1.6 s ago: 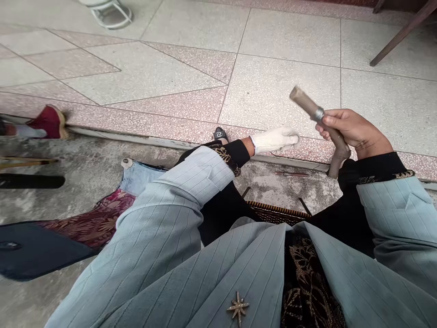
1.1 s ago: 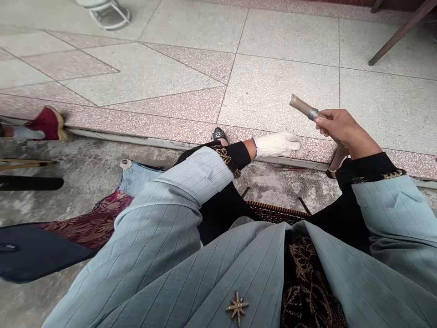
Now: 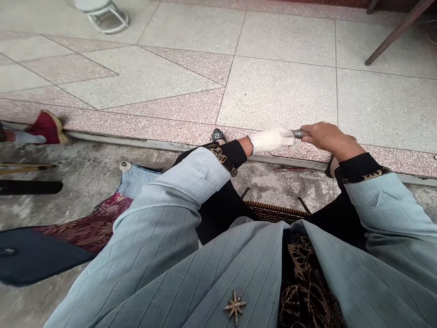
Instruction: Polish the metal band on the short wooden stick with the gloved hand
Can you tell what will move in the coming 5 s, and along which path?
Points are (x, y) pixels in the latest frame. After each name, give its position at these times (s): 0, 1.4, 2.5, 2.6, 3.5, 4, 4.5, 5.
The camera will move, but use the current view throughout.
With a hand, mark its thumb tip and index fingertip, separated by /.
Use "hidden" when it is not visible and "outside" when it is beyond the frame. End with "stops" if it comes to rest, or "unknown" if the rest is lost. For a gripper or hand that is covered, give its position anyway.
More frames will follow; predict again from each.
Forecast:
short wooden stick with metal band: (305, 135) (308, 154) (313, 147) (324, 124) (312, 138) (309, 138) (320, 132) (312, 130)
left hand: (297, 144)/(292, 150) (294, 151)/(291, 153) (297, 143)/(294, 149) (299, 136)/(293, 145) (293, 131)/(290, 139) (292, 140)/(288, 145) (295, 136)/(293, 141) (296, 143)/(292, 148)
right hand: (303, 140)/(301, 137) (306, 153)/(307, 152) (315, 154)/(306, 153) (321, 128)/(313, 130) (308, 146)/(303, 145) (307, 143)/(307, 143) (313, 139)/(312, 141) (310, 138)/(312, 138)

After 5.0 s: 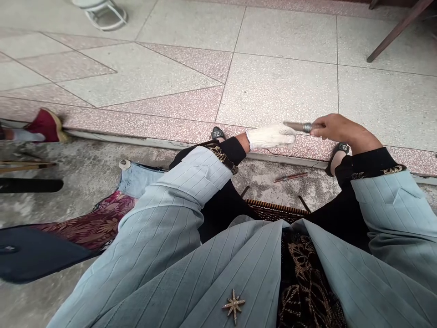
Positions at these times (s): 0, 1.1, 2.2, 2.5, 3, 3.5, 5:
short wooden stick with metal band: (313, 128) hidden (326, 119) (332, 106) (309, 139) (316, 115) (305, 150)
left hand: (296, 141)/(292, 145) (296, 147)/(292, 151) (300, 137)/(294, 146) (300, 147)/(294, 154) (288, 128)/(286, 134) (291, 128)/(288, 135) (292, 145)/(289, 147)

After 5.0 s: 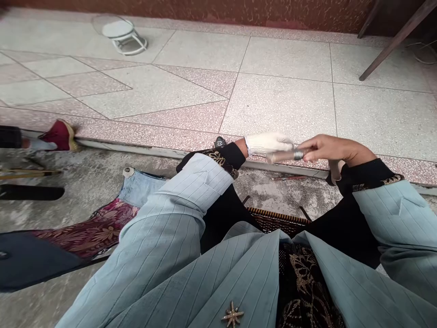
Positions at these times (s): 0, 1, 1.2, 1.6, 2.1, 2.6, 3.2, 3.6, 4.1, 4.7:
short wooden stick with metal band: (305, 153) (320, 150) (325, 130) (329, 123) (337, 115) (324, 122) (326, 120) (328, 118) (311, 159) (308, 136)
left hand: (292, 149)/(290, 152) (294, 149)/(290, 156) (296, 135)/(296, 147) (288, 143)/(289, 147) (290, 144)/(293, 149) (291, 146)/(290, 150) (289, 139)/(291, 146) (296, 150)/(294, 157) (284, 138)/(284, 144) (294, 154)/(293, 159)
right hand: (306, 159)/(300, 159) (318, 158)/(312, 160) (323, 130)/(313, 134) (326, 121)/(319, 124) (331, 109)/(331, 116) (317, 127)/(321, 126) (322, 121)/(317, 124) (319, 121)/(323, 123) (310, 164)/(304, 164) (306, 141)/(307, 140)

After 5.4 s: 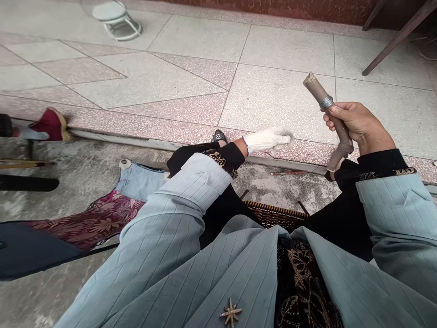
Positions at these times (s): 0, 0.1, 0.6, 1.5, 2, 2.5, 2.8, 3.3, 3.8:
short wooden stick with metal band: (332, 112) (330, 113) (308, 135) (312, 119) (306, 162) (328, 114) (317, 130) (313, 140) (315, 126)
left hand: (296, 140)/(292, 148) (297, 141)/(292, 148) (290, 146)/(289, 149) (295, 141)/(292, 147) (287, 146)/(288, 147) (294, 148)/(293, 151) (292, 150)/(293, 153) (290, 142)/(290, 145) (293, 153)/(294, 156)
right hand: (325, 109)/(326, 115) (323, 111)/(327, 118) (304, 141)/(308, 141) (308, 125)/(307, 118) (308, 169)/(307, 169) (323, 120)/(322, 123) (312, 137)/(318, 136) (312, 148)/(307, 149) (312, 132)/(315, 131)

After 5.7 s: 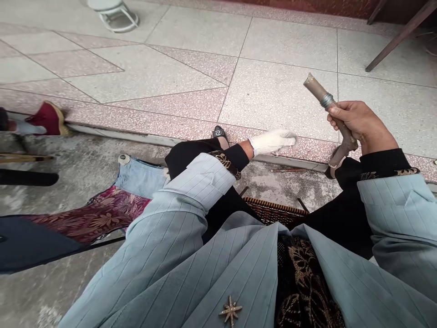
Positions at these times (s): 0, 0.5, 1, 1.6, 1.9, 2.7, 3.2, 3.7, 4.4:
short wooden stick with metal band: (333, 109) (315, 130) (320, 122) (309, 157) (327, 111) (304, 157) (317, 118) (322, 124) (304, 142)
left hand: (298, 143)/(296, 149) (297, 143)/(295, 148) (292, 136)/(289, 142) (291, 142)/(290, 145) (296, 144)/(293, 149) (287, 137)/(286, 140) (297, 145)/(294, 150) (293, 141)/(291, 144) (287, 139)/(287, 141)
right hand: (324, 110)/(329, 117) (313, 138)/(316, 137) (317, 131)/(315, 133) (313, 160)/(306, 159) (322, 110)/(322, 115) (306, 163)/(303, 164) (309, 123)/(313, 125) (318, 132)/(310, 133) (303, 150)/(303, 148)

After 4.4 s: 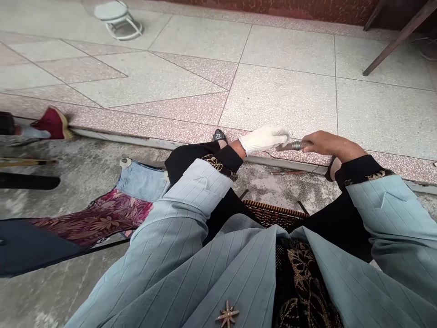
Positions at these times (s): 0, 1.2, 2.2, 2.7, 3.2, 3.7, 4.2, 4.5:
short wooden stick with metal band: (303, 145) (303, 155) (300, 158) (320, 120) (304, 157) (324, 116) (314, 137) (320, 134)
left hand: (286, 142)/(286, 144) (286, 141)/(285, 144) (282, 137)/(282, 142) (296, 150)/(293, 157) (286, 139)/(287, 143) (289, 134)/(293, 140) (289, 142)/(291, 146) (287, 137)/(290, 143)
right hand: (303, 152)/(302, 151) (307, 163)/(295, 161) (303, 165)/(297, 164) (315, 126)/(317, 125) (308, 164)/(302, 163) (316, 115)/(315, 120) (312, 145)/(312, 142) (316, 144)/(309, 143)

